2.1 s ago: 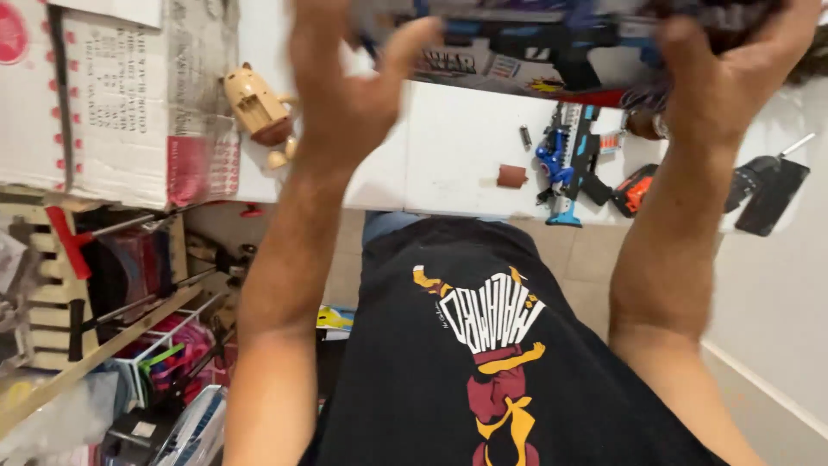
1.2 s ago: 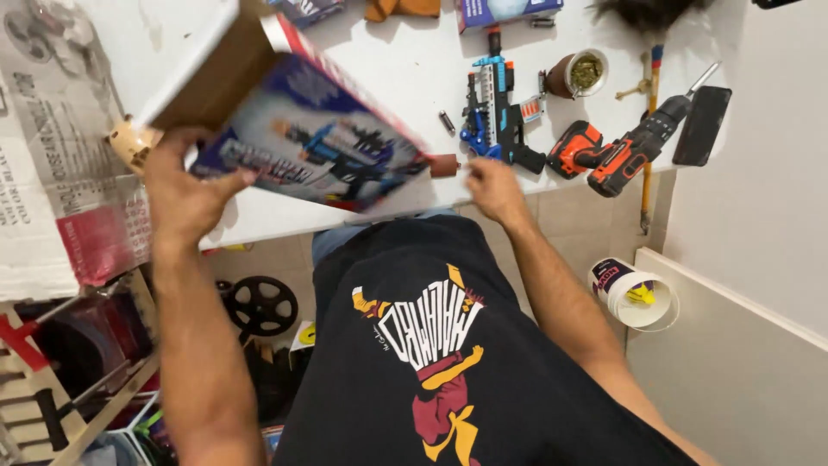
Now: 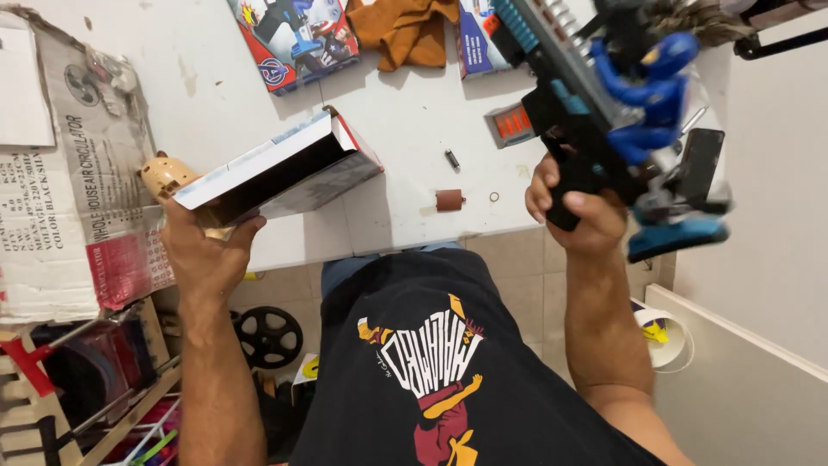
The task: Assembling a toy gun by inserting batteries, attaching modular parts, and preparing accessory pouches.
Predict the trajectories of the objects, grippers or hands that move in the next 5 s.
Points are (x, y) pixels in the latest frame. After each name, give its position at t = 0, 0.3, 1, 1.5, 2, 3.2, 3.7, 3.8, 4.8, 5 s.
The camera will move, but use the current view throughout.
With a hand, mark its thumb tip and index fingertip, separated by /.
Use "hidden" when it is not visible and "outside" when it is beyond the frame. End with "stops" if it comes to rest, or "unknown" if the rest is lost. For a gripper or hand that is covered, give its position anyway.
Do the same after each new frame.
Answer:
toy gun box: (282, 168) (282, 174) (293, 188) (331, 184) (329, 195) (274, 213) (272, 201) (265, 200) (280, 181) (275, 179)
black and blue toy gun: (602, 110) (612, 101) (614, 102) (544, 173) hidden (260, 185) (266, 182) (261, 181) (277, 177) (270, 180)
left hand: (262, 213)/(209, 192) (266, 219)/(207, 187) (258, 227)/(229, 189) (280, 226)/(259, 191) (291, 229)/(268, 180) (209, 209)/(216, 172) (243, 216)/(234, 170) (238, 214)/(232, 167) (234, 215)/(240, 162) (217, 215)/(236, 163)
right hand: (569, 205)/(554, 148) (600, 192)/(558, 145) (595, 204)/(556, 124) (575, 189)/(540, 185) unknown

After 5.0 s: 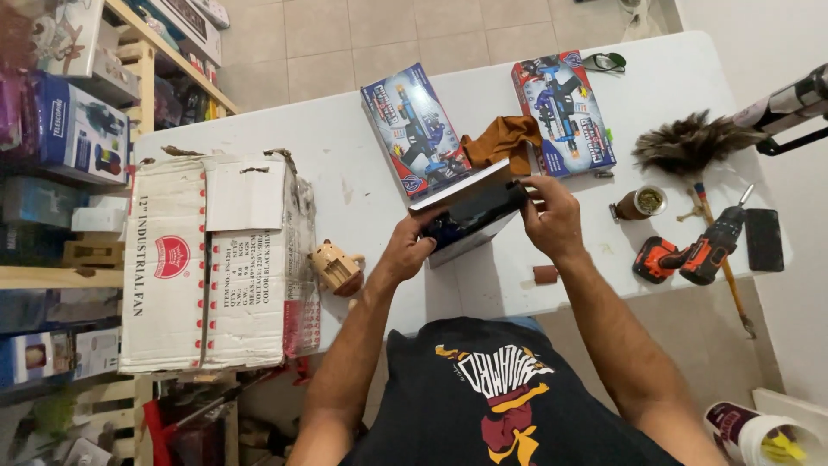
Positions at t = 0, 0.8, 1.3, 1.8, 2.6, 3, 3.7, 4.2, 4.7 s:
toy gun box: (468, 220) (478, 223) (485, 224) (490, 213) (483, 218) (483, 221) (469, 223) (471, 230) (475, 228)
black and blue toy gun: (472, 216) (483, 223) (488, 214) (496, 210) (493, 215) (493, 217) (468, 219) hidden hidden
left hand: (428, 245)/(449, 208) (452, 252)/(455, 219) (469, 218)/(460, 195) (475, 225)/(469, 224) (466, 220)/(468, 221) (462, 224)/(465, 229) (428, 224)/(416, 200) (449, 268)/(447, 225) (441, 240)/(451, 225)
right hand: (524, 196)/(519, 184) (527, 226)/(538, 213) (518, 226)/(539, 209) (506, 228)/(515, 194) (518, 213)/(525, 200) (522, 211)/(526, 193) (504, 220)/(506, 207) (507, 212)/(498, 196) (508, 214)/(495, 200)

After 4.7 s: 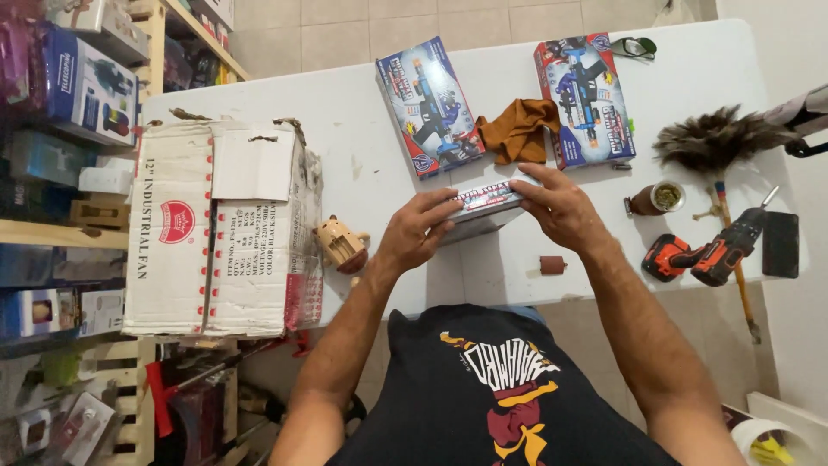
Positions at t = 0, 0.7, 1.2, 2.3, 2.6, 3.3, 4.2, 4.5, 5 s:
toy gun box: (486, 210) (478, 226) (595, 98) stops
toy gun box: (430, 106) (430, 106) (430, 106) (429, 90) (428, 88) (430, 93) stops
left hand: (451, 219)/(462, 204) (448, 234)/(445, 195) (426, 234)/(414, 213) (424, 169)/(411, 169) (424, 168)/(411, 167) (425, 164)/(415, 163) stops
right hand: (522, 197)/(511, 181) (515, 245)/(514, 203) (636, 158)/(626, 162) (449, 145)/(450, 146) (440, 167)/(438, 166) (513, 66)/(516, 54) (505, 64)/(509, 45) (523, 36)/(519, 21) (507, 45)/(512, 25)

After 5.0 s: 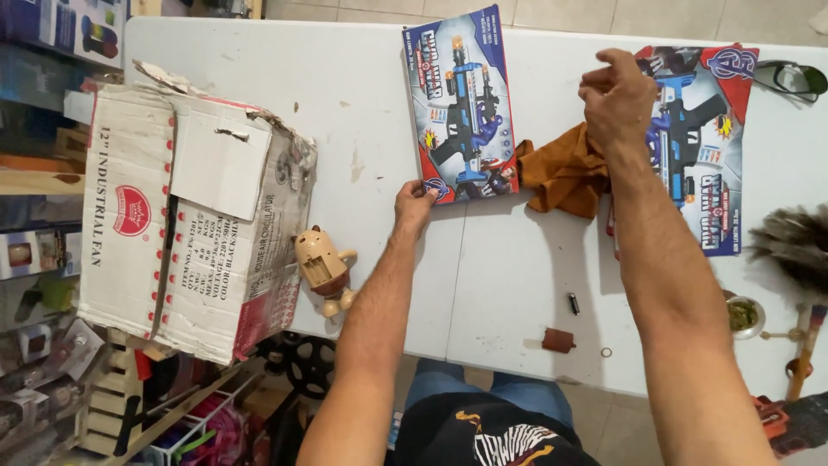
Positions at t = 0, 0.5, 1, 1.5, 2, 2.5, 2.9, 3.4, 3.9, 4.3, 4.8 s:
left hand: (435, 190)/(427, 183) (436, 190)/(426, 183) (507, 165)/(491, 133) (465, 251)/(472, 241) (458, 347)/(468, 336) (475, 401)/(482, 399) (459, 433)/(457, 432) (482, 419)/(498, 414) (468, 388)/(481, 371) (425, 221)/(406, 205) (433, 195)/(416, 195)
right hand: (587, 75)/(603, 50) (586, 76)/(603, 42) (568, 153)/(595, 94) (496, 322)/(508, 256) (445, 379)/(446, 367) (487, 420)/(484, 416) (459, 436)/(461, 447) (497, 421)/(501, 425) (665, 409)/(693, 402) (512, 264)/(528, 236) (503, 195)/(516, 201)

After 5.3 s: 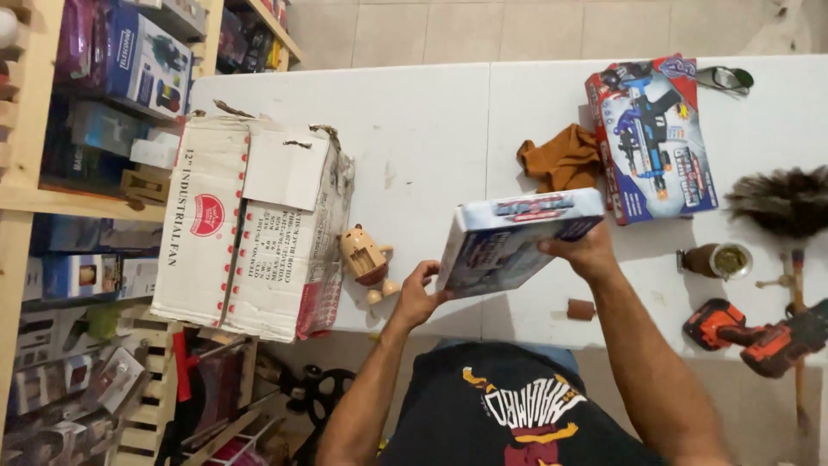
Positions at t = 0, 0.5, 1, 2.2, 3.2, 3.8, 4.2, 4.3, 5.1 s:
toy gun box: (515, 241) (500, 302) (483, 319) (479, 298) (452, 292) (508, 307) (482, 279) (485, 281) (491, 275)
left hand: (455, 294)/(443, 266) (467, 316)/(460, 285) (465, 340)/(454, 308) (447, 299)/(443, 290) (460, 308)/(458, 287) (467, 298)/(459, 287) (457, 293)/(451, 282) (458, 292)/(453, 282) (447, 264)/(433, 257)
right hand: (526, 250)/(538, 215) (528, 312)/(536, 281) (517, 317)/(521, 307) (488, 310)/(497, 290) (460, 306)/(436, 288) (463, 300)/(447, 278) (527, 294)/(514, 260) (527, 294)/(516, 261) (520, 290)/(517, 256)

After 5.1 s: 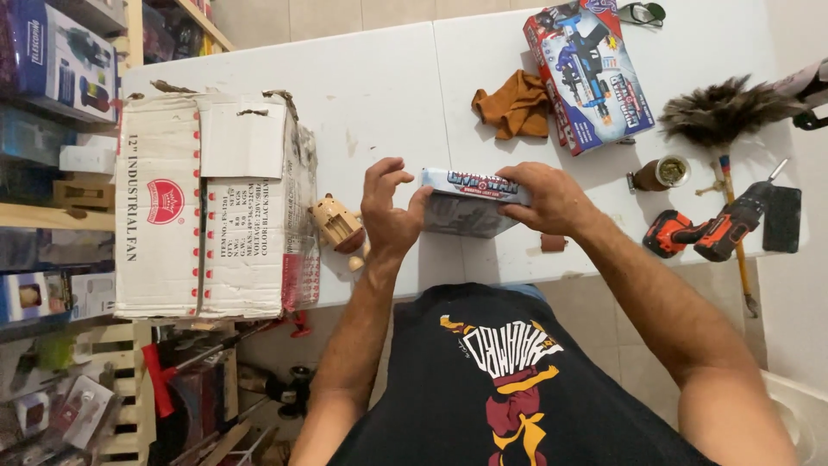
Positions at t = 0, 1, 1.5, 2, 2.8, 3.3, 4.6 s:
toy gun box: (474, 198) (478, 194) (480, 202) (491, 202) (499, 205) (508, 193) (513, 191)
left hand: (433, 185)/(418, 180) (453, 213)/(452, 200) (449, 206)/(462, 205) (465, 211)/(468, 213) (469, 220)/(480, 208) (483, 219)/(479, 207) (495, 229)/(493, 215)
right hand: (503, 207)/(496, 175) (488, 205)/(501, 156) (493, 208)/(500, 161) (493, 214)/(505, 164) (497, 220)/(511, 165) (488, 211)/(507, 211) (515, 211)/(520, 218)

